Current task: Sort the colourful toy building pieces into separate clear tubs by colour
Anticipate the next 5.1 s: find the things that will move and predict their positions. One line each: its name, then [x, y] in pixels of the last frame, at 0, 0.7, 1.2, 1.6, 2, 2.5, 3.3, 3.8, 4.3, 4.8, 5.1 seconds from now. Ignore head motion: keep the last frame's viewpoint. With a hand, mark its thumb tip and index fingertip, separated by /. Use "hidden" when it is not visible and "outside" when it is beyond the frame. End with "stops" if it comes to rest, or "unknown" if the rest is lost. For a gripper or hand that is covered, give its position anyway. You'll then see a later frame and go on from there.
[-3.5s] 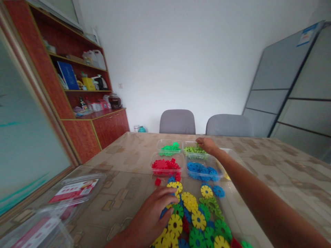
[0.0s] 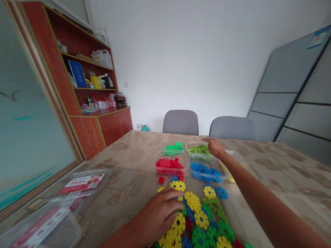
yellow flower disc: hidden hidden hidden hidden [172, 243] [172, 243] [171, 241] [167, 239] [168, 234] [180, 224] [179, 224]
bunch of yellow flower discs: [224, 243] [224, 243] [224, 243] [224, 243] [224, 243] [224, 243] outside outside outside [220, 232] [205, 216]
left hand: [175, 213]/[185, 214] [173, 210]/[182, 211] [173, 211]/[182, 212] [173, 210]/[182, 211] [162, 192]/[169, 190] [165, 218]/[175, 204] outside/[176, 231] outside/[173, 232] [167, 245]/[172, 228] [177, 237]/[182, 219] [175, 236]/[181, 218]

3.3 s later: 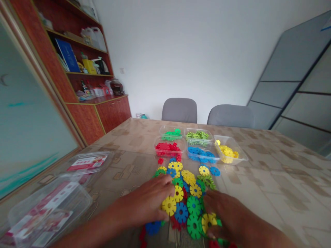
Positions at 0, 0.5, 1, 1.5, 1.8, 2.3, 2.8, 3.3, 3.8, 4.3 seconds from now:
yellow flower disc: [169, 205] [166, 204] [167, 200] [176, 194] [176, 194] [177, 195] [177, 196] [179, 197] stops
bunch of yellow flower discs: [209, 223] [221, 211] [215, 214] [210, 199] [199, 188] [200, 191] [198, 191] [200, 195] [201, 198] [196, 198]
left hand: [164, 220]/[173, 198] [162, 216]/[170, 199] [166, 208]/[170, 196] [174, 203]/[178, 190] [173, 203]/[177, 190] [171, 204]/[180, 191] [170, 196]/[176, 197] [173, 197]/[178, 197] [172, 196]/[178, 197] [175, 197]/[179, 196]
right hand: [213, 231]/[204, 214] [220, 209]/[222, 213] [224, 218]/[218, 210] [212, 200]/[210, 200] [202, 187]/[197, 186] [200, 195]/[198, 189] [198, 192]/[193, 191] [200, 199]/[196, 192] [203, 198]/[196, 195] [199, 200]/[201, 196]

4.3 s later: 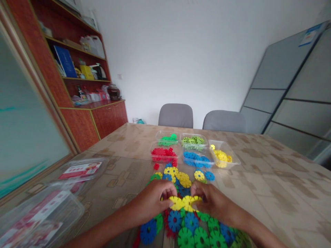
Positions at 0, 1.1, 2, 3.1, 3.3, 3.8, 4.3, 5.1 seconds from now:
yellow flower disc: [176, 203] [210, 175] hidden hidden hidden hidden hidden hidden
bunch of yellow flower discs: [190, 203] [206, 170] hidden hidden hidden hidden hidden hidden
bunch of green flower discs: hidden [216, 241] [216, 241] [216, 241] [216, 241] [216, 241] [221, 242] [208, 236]
green flower disc: [185, 239] [185, 239] [185, 239] [185, 239] [185, 239] outside [185, 237] outside
left hand: [170, 203]/[174, 202] [168, 187]/[171, 185] [151, 188]/[154, 181] outside/[196, 233] [177, 241]/[186, 223] outside [180, 238]/[188, 218] outside/[197, 245]
right hand: [193, 205]/[195, 201] [208, 169]/[212, 169] [230, 196]/[221, 188] unknown

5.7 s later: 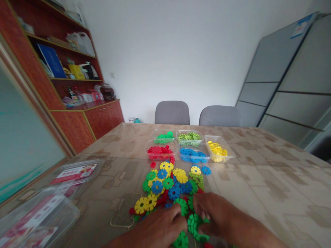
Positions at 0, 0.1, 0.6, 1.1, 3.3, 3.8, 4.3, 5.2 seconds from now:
bunch of green flower discs: [197, 227] [194, 229] [187, 230] [188, 220] hidden hidden hidden hidden
green flower disc: [180, 240] [182, 238] [184, 229] [187, 218] hidden hidden hidden hidden
red square pieces: hidden hidden hidden hidden [193, 219] [193, 219] [195, 216] [199, 211]
left hand: outside/[183, 236] outside/[184, 237] [173, 240]/[180, 226] [171, 219]/[175, 208] [139, 216]/[148, 195] [137, 222]/[144, 202] [136, 218]/[144, 207] [132, 232]/[136, 236]
right hand: [206, 230]/[199, 218] [205, 234]/[198, 222] [188, 237]/[188, 224] [193, 222]/[191, 212] unknown

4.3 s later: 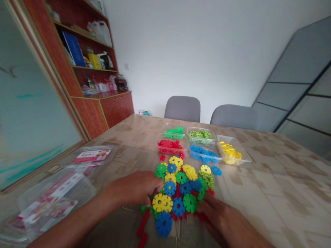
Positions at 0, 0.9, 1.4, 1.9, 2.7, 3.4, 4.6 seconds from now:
red square pieces: [204, 215] [208, 210] [200, 159] hidden hidden hidden hidden
red stick pieces: [143, 228] [142, 229] [138, 222] [135, 216] [183, 140] hidden hidden
left hand: [145, 205]/[154, 197] [142, 217]/[146, 222] unknown

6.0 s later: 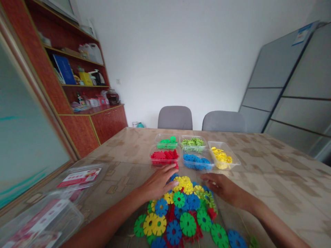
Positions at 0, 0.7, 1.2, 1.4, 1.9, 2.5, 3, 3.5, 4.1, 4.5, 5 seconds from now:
pile of mixed toy pieces: [178, 209] [178, 212] [179, 214] [180, 216] [181, 221] [188, 213] [182, 217] [182, 219] [178, 220] stops
lime green triangle piece: [253, 242] [253, 242] [228, 240] [221, 239] [218, 241] stops
left hand: [177, 183]/[180, 172] [179, 185]/[183, 172] [164, 190]/[168, 177] [173, 201]/[177, 188] [162, 233]/[174, 198] outside/[178, 203] outside/[161, 205] [147, 235]/[167, 202] [156, 218]/[166, 198] [166, 208]/[173, 193] [164, 215]/[171, 200]
right hand: [205, 183]/[198, 181] [237, 228]/[216, 198] unknown

